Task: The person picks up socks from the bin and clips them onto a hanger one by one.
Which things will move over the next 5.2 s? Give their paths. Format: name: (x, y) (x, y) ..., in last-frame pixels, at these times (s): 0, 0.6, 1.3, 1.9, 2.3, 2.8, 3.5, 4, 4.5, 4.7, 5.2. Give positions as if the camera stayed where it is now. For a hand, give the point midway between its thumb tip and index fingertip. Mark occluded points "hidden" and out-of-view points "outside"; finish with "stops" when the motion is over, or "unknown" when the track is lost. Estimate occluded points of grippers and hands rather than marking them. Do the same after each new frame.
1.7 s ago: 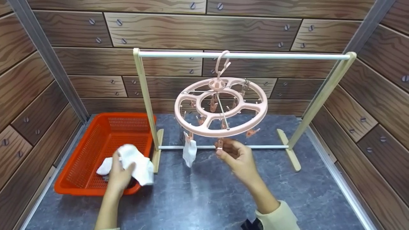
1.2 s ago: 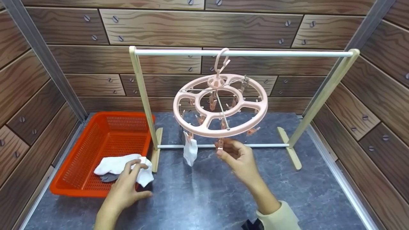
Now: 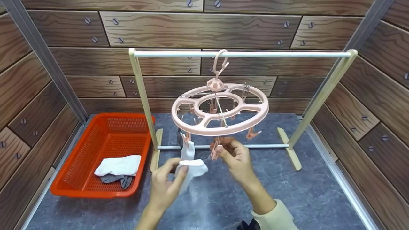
pink round clip hanger: (220, 109) (221, 110) (220, 111) (218, 110) (218, 109) (216, 105) (212, 104) (215, 108) stops
white sock: (191, 171) (204, 168) (209, 164) (211, 163) (215, 166) (183, 149) stops
left hand: (192, 167) (206, 164) (212, 162) (215, 161) (223, 144) (224, 141) (212, 142) (225, 153) (217, 142) (213, 139) (211, 137)
right hand: (222, 148) (227, 147) (224, 151) (222, 150) (220, 152) (224, 154) (247, 130) (239, 139) (229, 145) (227, 147) (225, 154)

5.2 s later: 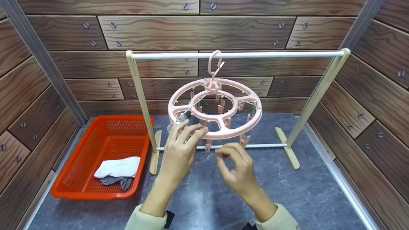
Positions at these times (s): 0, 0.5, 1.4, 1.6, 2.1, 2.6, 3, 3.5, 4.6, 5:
white sock: (118, 167) (118, 167) (118, 167) (117, 168) (117, 169) (118, 171) (125, 165) (129, 162) (128, 167) (180, 170)
left hand: (209, 137) (209, 137) (146, 156) (142, 169) (141, 174) (138, 168) (131, 156) (122, 152) (150, 168) (179, 160)
right hand: (223, 154) (211, 148) (213, 146) (214, 146) (215, 146) (216, 145) stops

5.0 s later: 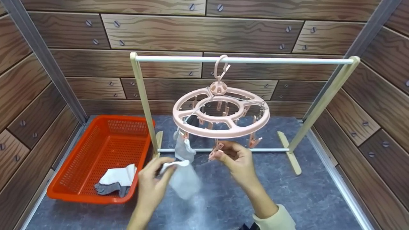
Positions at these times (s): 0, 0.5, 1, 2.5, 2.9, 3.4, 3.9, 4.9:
white sock: (183, 178) (197, 169) (200, 170) (202, 173) (203, 173) (176, 148) stops
left hand: (181, 165) (203, 160) (212, 160) (218, 161) (217, 158) (226, 146) (222, 147) (228, 161)
right hand: (222, 152) (227, 149) (226, 149) (223, 154) (222, 153) (220, 155) (237, 148) (237, 146)

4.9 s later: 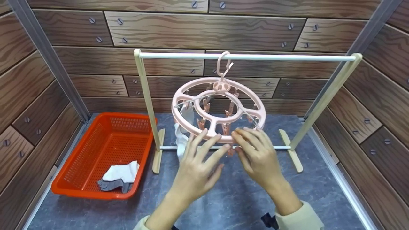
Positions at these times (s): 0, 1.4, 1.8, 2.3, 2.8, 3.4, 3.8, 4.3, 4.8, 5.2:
white sock: (121, 172) (121, 172) (121, 172) (121, 172) (121, 172) (126, 167) (136, 169) (137, 164) (136, 163) (139, 156)
left hand: (230, 157) (216, 141) (215, 142) (163, 146) (141, 164) (144, 174) (138, 171) (135, 161) (129, 159) (125, 150)
right hand: (239, 142) (222, 153) (219, 153) (222, 154) (226, 154) stops

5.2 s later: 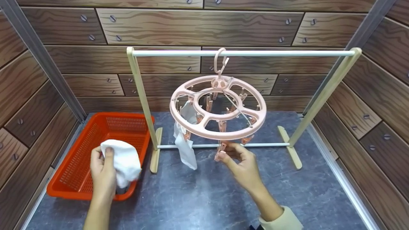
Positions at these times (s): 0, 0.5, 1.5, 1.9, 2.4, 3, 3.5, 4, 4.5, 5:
white sock: (125, 162) (138, 180) (148, 170) (175, 178) (189, 178) (204, 172) (204, 174) (210, 174) (185, 160) (185, 160)
left hand: (121, 150) (141, 166) (158, 167) (178, 163) (199, 163) (215, 162) (218, 159) (221, 152) (224, 142) (215, 142)
right hand: (225, 152) (226, 151) (225, 152) (225, 150) (227, 149) (226, 150) (223, 151) (222, 153) (219, 156) (247, 141)

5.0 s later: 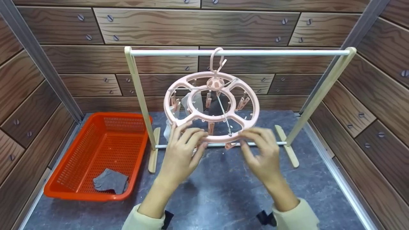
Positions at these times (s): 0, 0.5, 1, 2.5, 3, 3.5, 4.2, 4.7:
left hand: (213, 141) (207, 140) (219, 150) (208, 140) (193, 137) (139, 159) (139, 176) (132, 181)
right hand: (245, 140) (243, 138) (237, 142) (215, 149) (214, 153) (218, 154) stops

